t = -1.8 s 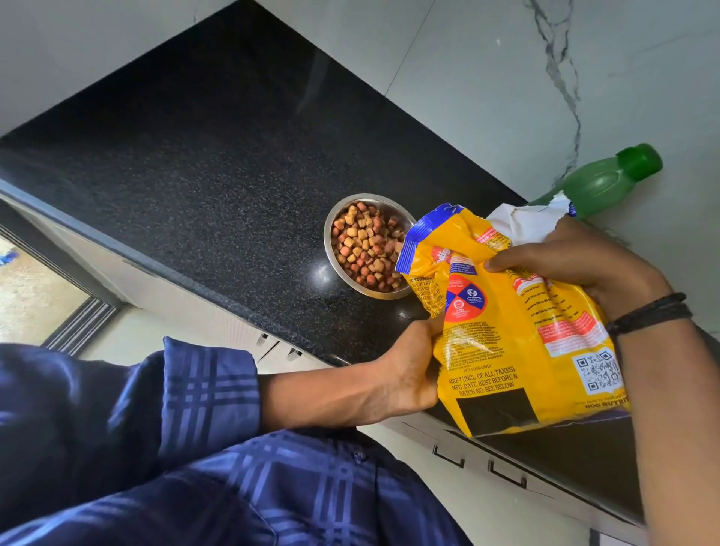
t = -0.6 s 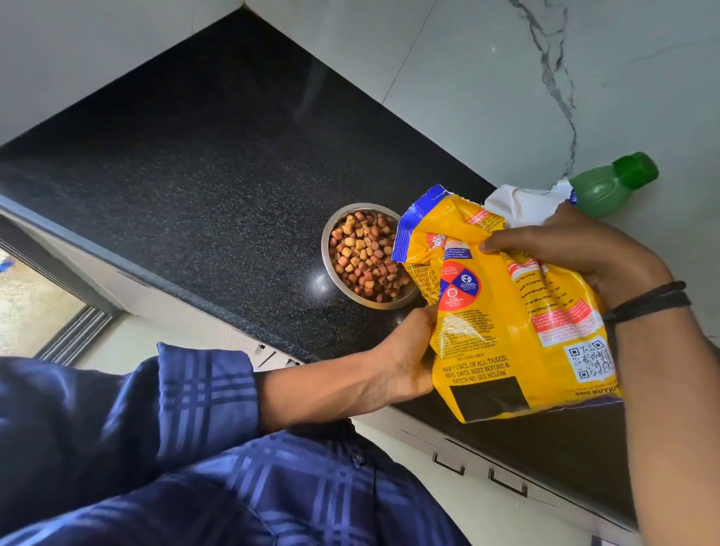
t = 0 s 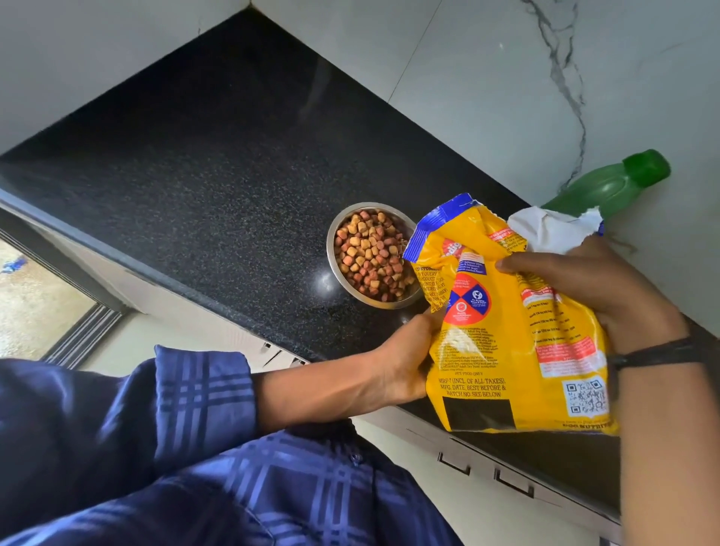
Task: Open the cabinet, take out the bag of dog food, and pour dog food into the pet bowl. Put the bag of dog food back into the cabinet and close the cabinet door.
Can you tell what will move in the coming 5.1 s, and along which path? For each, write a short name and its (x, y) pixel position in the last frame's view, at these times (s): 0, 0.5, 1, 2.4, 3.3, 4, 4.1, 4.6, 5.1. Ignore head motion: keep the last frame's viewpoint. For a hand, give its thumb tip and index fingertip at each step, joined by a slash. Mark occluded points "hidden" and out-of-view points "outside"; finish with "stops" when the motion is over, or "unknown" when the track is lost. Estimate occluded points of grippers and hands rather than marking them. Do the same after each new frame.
yellow dog food bag: (512, 321) (516, 338) (367, 184) (235, 127) (223, 109) (172, 85) (172, 81) outside outside
left hand: (461, 311)/(483, 322) (450, 294)/(467, 298) (299, 120)/(328, 122) (217, 51)/(175, 13) (131, 1)/(155, 1) outside outside outside unknown
right hand: (494, 262)/(499, 245) (539, 278)/(549, 259) (414, 156)/(426, 112) (243, 50)/(268, 36) outside/(274, 14) (207, 160)/(229, 52) (178, 150)/(235, 48) (296, 1)/(298, 1) outside

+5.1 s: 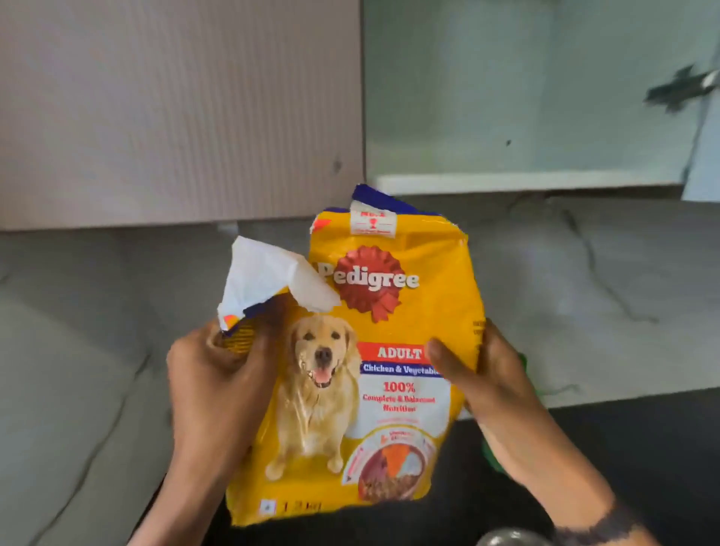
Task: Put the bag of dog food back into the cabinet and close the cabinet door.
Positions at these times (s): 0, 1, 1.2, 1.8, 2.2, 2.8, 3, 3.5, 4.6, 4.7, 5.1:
yellow dog food bag: (354, 366) (561, 51) (529, 71) (534, 74) (492, 101) (488, 102) (494, 95) (558, 71) hidden hidden hidden
brown cabinet door with paper sheet: (708, 152) (708, 152) (708, 152) (708, 152) (708, 152) (708, 152) (708, 152) hidden hidden hidden outside
left hand: (276, 308)/(263, 357) (490, 56)/(472, 92) (506, 85)/(476, 104) (510, 119)/(473, 116) (472, 149)/(453, 136) (480, 140)/(467, 132) (497, 137)/(467, 160) (560, 195)/(492, 177) (584, 50)/outside (607, 34)/outside (461, 109)/outside
right hand: (424, 358)/(426, 316) (605, 71)/(603, 67) (557, 93)/(565, 82) (499, 153)/(523, 143) (483, 168)/(483, 151) (513, 164)/(516, 152) (541, 167)/(530, 188) outside outside (652, 102)/outside (535, 142)/(564, 75)

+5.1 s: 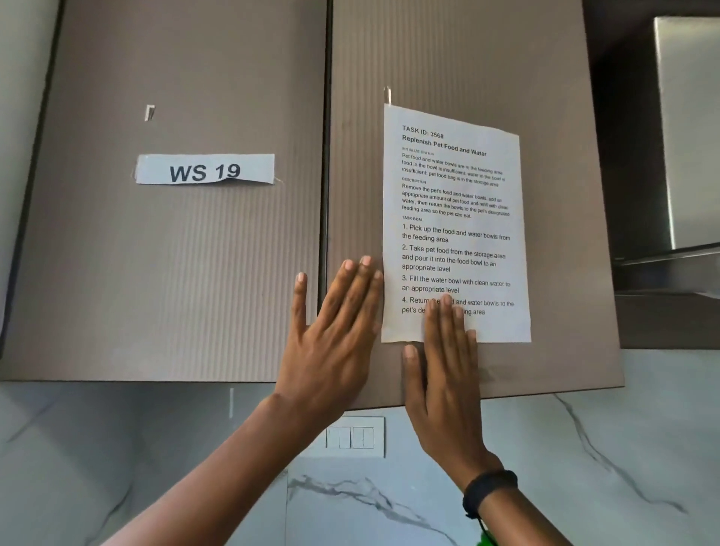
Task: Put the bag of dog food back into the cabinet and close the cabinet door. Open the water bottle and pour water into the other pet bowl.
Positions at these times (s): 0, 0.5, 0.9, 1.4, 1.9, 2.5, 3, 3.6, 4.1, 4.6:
brown cabinet door with paper sheet: (464, 191) (455, 203) (449, 215) (449, 215) (449, 215) hidden hidden hidden hidden hidden
green bottle cap: (485, 539) (485, 539) (485, 539) (485, 539) (485, 539) outside outside stops
left hand: (358, 327)/(370, 274) (355, 323)/(356, 283) (358, 327)/(357, 288) (464, 489)/(457, 451) outside/(485, 521) outside outside outside outside outside
right hand: (414, 347)/(434, 303) (396, 349)/(415, 313) (397, 361)/(415, 323) outside/(501, 484) outside outside outside outside stops

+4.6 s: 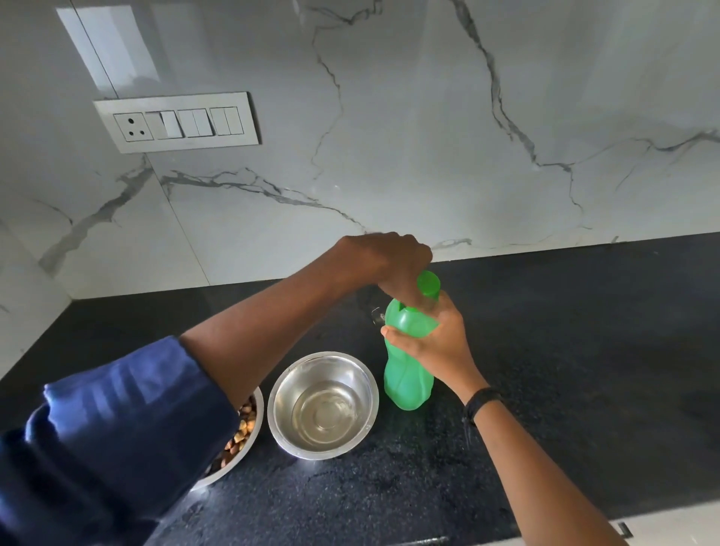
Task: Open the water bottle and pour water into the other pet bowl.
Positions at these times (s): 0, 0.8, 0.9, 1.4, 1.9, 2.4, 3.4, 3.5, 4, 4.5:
green plastic water bottle: (411, 351) (411, 347) (411, 344) (416, 342) (417, 340) (409, 346) (436, 359) stops
green bottle cap: (426, 285) (428, 278) (438, 249) (286, 315) (235, 383) (230, 402) (232, 409) (229, 410) (224, 415) (222, 419)
left hand: (438, 308)/(419, 277) (446, 292)/(417, 270) (458, 256)/(424, 237) (274, 296)/(291, 305) (213, 368)/(239, 377) (208, 384)/(231, 390) (210, 391)/(232, 396) (205, 392)/(228, 396) (202, 396)/(222, 400) (196, 401)/(221, 407)
right hand: (386, 331)/(407, 299) (385, 331)/(409, 296) (385, 332)/(410, 298) (386, 366)/(428, 303) (378, 364)/(414, 317) (386, 390)/(393, 317) (418, 406)/(400, 329) (422, 406)/(403, 330) (427, 402)/(404, 326) (425, 401)/(402, 325)

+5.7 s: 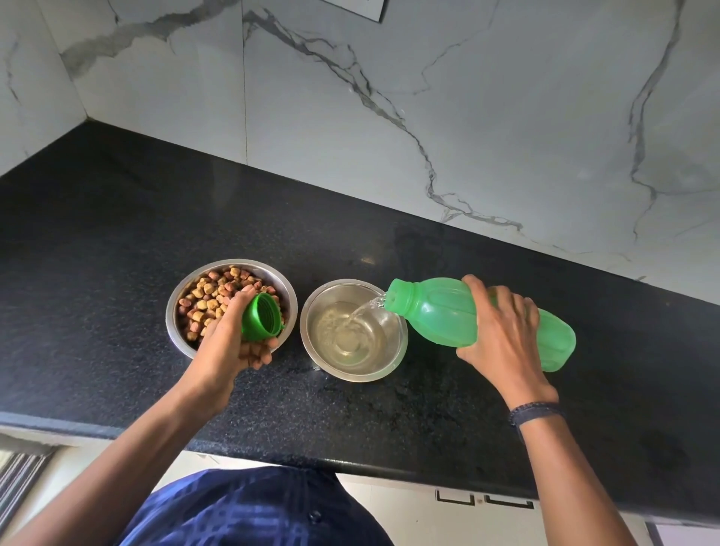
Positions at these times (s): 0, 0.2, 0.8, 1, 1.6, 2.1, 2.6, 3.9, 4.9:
green plastic water bottle: (479, 321) (481, 320) (484, 317) (484, 316) (483, 313) (484, 311) stops
left hand: (249, 287)/(273, 310) (252, 287)/(274, 312) (252, 287)/(269, 307) (254, 287)/(269, 308) (253, 288)/(269, 308) (254, 290)/(271, 312) (254, 291)/(271, 314) (260, 291)/(276, 314) (263, 293)/(280, 317)
right hand: (466, 358)/(472, 283) (468, 357)/(471, 283) (470, 352)/(474, 278) (472, 352)/(473, 278) (473, 348)/(470, 275) (472, 348)/(471, 273) (473, 345)/(470, 272) (476, 340)/(471, 269) (477, 339)/(471, 267)

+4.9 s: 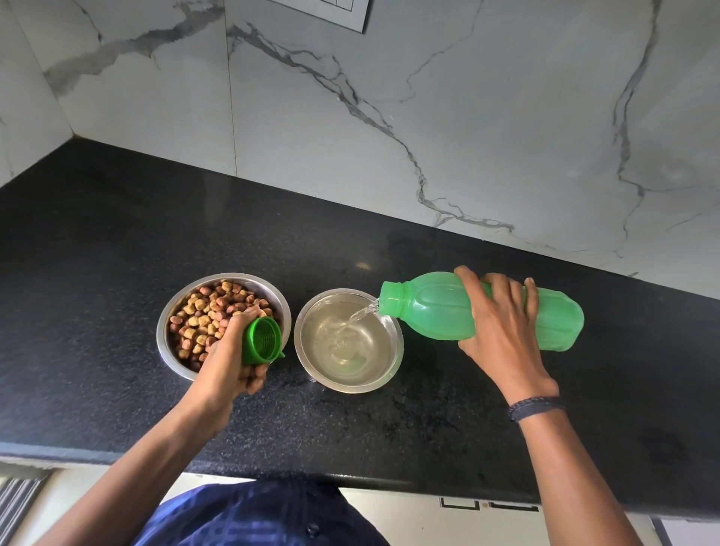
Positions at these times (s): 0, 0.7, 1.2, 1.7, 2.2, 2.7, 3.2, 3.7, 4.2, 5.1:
green plastic water bottle: (480, 311) (483, 310) (483, 309) (481, 309) (479, 309) (481, 310) (478, 315) (457, 315) (463, 302) (448, 306)
green bottle cap: (262, 340) (264, 340) (264, 341) (262, 343) (262, 343) (263, 343) (267, 343) (284, 345) (336, 331) (513, 251)
left hand: (254, 308)/(272, 331) (257, 308)/(275, 333) (256, 309)/(276, 334) (255, 310)/(274, 334) (255, 310)/(274, 335) (255, 310)/(274, 334) (261, 310)/(278, 337) (280, 314)/(289, 338) (341, 297)/(338, 333) (542, 268)/(508, 233)
right hand: (472, 345)/(464, 273) (475, 343)/(465, 272) (473, 344)/(464, 272) (473, 343)/(462, 272) (471, 341)/(458, 273) (474, 341)/(459, 273) (468, 347)/(462, 276) (432, 342)/(473, 286) (426, 307)/(474, 285) (414, 313)/(464, 286)

